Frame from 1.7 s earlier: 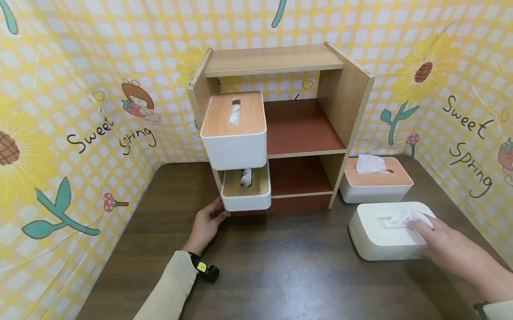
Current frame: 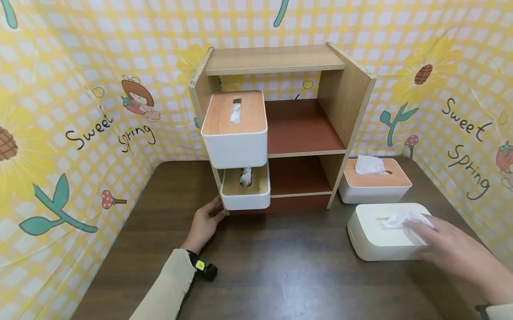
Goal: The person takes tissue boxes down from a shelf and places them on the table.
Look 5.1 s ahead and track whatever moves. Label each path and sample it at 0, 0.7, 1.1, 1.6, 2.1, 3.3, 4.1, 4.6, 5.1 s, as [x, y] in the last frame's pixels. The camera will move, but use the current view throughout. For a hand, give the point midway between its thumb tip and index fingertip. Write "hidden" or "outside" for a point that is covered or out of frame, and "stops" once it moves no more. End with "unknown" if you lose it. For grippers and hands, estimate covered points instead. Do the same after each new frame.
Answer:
right hand: [396, 242] [393, 225] [388, 216] [378, 197] [365, 185] [355, 162] [349, 150] [346, 144] [342, 139]

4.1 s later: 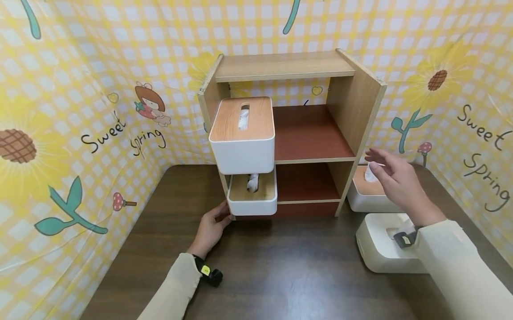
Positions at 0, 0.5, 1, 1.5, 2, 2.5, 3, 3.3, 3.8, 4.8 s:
right hand: [359, 156] [355, 151] [351, 146] [351, 135] [347, 142] [342, 150] [340, 153] stops

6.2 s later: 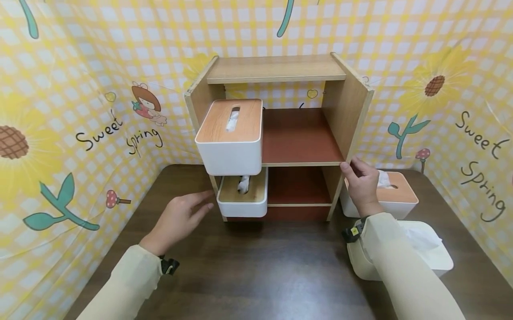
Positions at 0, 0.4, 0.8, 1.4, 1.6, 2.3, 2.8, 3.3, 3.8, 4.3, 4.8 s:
left hand: [206, 198] [208, 196] [212, 194] [219, 189] [222, 188] [229, 180] [232, 174] [233, 161] [236, 144] [240, 140] [246, 145]

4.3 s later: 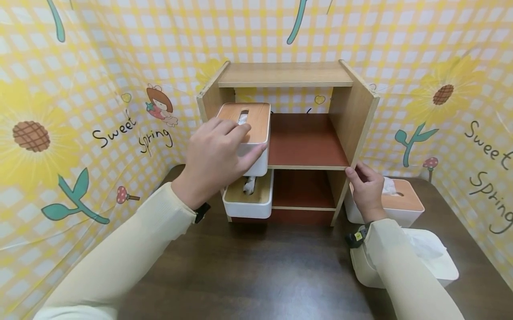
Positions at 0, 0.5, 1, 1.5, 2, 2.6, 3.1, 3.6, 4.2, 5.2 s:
white tissue box with wooden lid: [240, 138] [240, 138] [240, 138] [240, 138] [241, 138] [242, 138] [244, 138] [247, 139] [253, 140] [256, 141]
left hand: [248, 140] [254, 146] [255, 144] [256, 141] [253, 144] [253, 148] [253, 148] [253, 144] [255, 149] [257, 149]

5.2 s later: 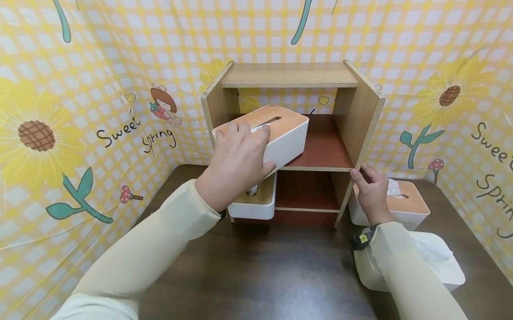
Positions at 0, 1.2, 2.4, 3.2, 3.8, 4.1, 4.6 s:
white tissue box with wooden lid: [260, 141] [268, 142] [269, 142] [272, 147] [275, 153] [277, 155] [277, 160]
left hand: [261, 150] [262, 153] [259, 157] [258, 163] [256, 170] [258, 173] [256, 179]

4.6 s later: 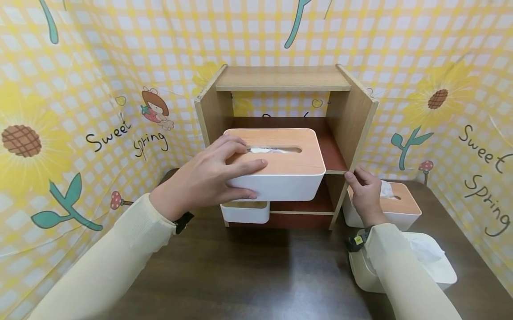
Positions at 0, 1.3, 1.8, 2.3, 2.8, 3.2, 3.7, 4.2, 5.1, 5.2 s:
white tissue box with wooden lid: [273, 164] [271, 176] [269, 184] [268, 190] [266, 196] [266, 202] [265, 209] [266, 218] [270, 232] [271, 233]
left hand: [252, 183] [248, 198] [247, 206] [247, 213] [246, 219] [246, 226] [245, 233] [244, 241] [248, 254] [248, 256]

